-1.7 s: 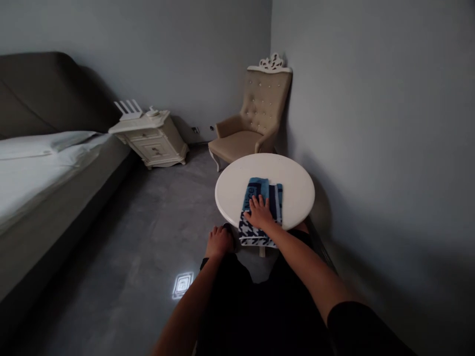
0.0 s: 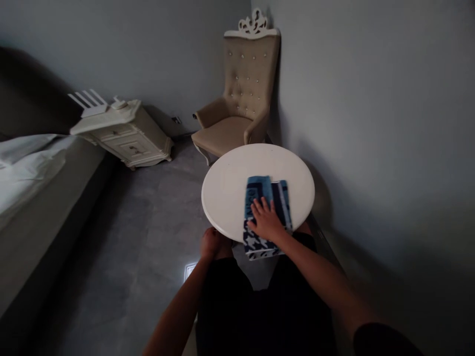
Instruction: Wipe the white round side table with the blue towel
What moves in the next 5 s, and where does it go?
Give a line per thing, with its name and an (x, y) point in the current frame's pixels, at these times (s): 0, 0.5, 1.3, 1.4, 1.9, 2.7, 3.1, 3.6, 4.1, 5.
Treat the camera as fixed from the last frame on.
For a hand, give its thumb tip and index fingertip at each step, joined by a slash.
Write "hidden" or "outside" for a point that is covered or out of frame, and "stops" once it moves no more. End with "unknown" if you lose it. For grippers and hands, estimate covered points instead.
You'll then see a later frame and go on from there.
blue patterned towel: (266, 216) (248, 220) (259, 225) (260, 222) (277, 187) (267, 149) (265, 167) (253, 222) (251, 192) (247, 151)
left hand: (217, 231)/(220, 230) (227, 226)/(231, 216) (250, 237)/(249, 219) (254, 235)/(252, 216) (276, 194)/(270, 181) (269, 150)/(263, 141) (264, 169)/(260, 160) (250, 231)/(246, 213) (250, 197)/(246, 184) (246, 149)/(242, 143)
right hand: (248, 222)/(251, 205) (259, 222)/(254, 214) (268, 234)/(269, 219) (271, 231)/(272, 216) (288, 189)/(289, 177) (276, 148)/(279, 141) (275, 170)/(277, 161) (264, 230)/(262, 212) (254, 194)/(258, 182) (249, 148)/(253, 142)

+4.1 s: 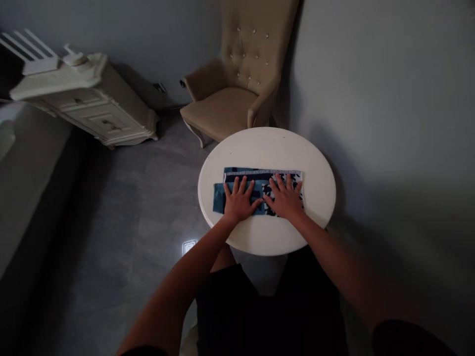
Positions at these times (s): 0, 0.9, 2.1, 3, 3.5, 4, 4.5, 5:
blue patterned towel: (260, 192) (252, 137) (245, 233) (234, 145) (228, 155) (225, 205) (259, 234) (287, 223)
left hand: (260, 199)/(254, 181) (253, 135)/(246, 126) (244, 241)/(235, 218) (232, 140)/(225, 134) (225, 152)/(215, 144) (220, 205)/(207, 193) (256, 238)/(252, 221) (288, 226)/(286, 206)
right hand: (264, 195)/(269, 179) (255, 133)/(260, 124) (248, 239)/(252, 218) (235, 142)/(240, 135) (229, 155)/(235, 144) (224, 206)/(227, 188) (266, 244)/(264, 221) (295, 225)/(297, 207)

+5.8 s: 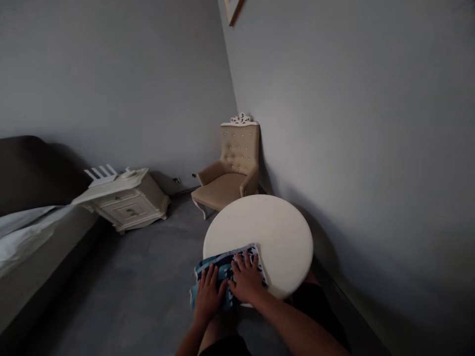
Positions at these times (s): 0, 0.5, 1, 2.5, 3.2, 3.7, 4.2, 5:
blue patterned towel: (229, 276) (275, 268) (277, 263) (257, 264) (263, 264) (230, 277) (276, 279) (290, 238)
left hand: (222, 282)/(217, 268) (276, 268)/(267, 253) (278, 265)/(272, 249) (258, 268)/(252, 253) (258, 272)/(257, 254) (222, 288)/(221, 271) (270, 299)/(267, 273) (219, 303)/(221, 296)
right hand: (227, 280)/(231, 262) (282, 265)/(282, 250) (285, 261)/(288, 247) (265, 270)/(265, 254) (270, 265)/(271, 250) (229, 280)/(232, 261) (285, 279)/(282, 261) (291, 239)/(292, 228)

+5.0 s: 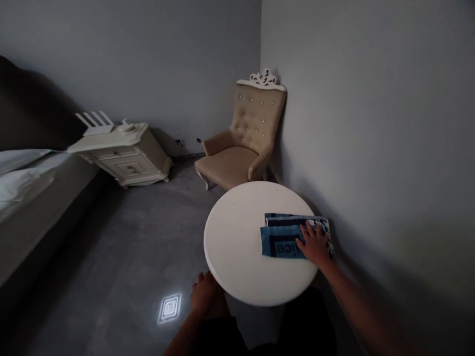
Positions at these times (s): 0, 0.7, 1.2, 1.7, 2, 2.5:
blue patterned towel: (296, 236) (251, 193) (219, 212) (262, 189) (290, 206) (288, 269)
left hand: (217, 285)/(219, 277) (209, 278)/(212, 277) (209, 276)/(213, 278) (210, 273)/(212, 279) (212, 273)/(211, 279) unknown
right hand: (298, 238)/(301, 226) (246, 192)/(252, 185) (206, 214)/(210, 204) (258, 186)/(264, 180) (289, 205)/(294, 197) (289, 276)/(293, 258)

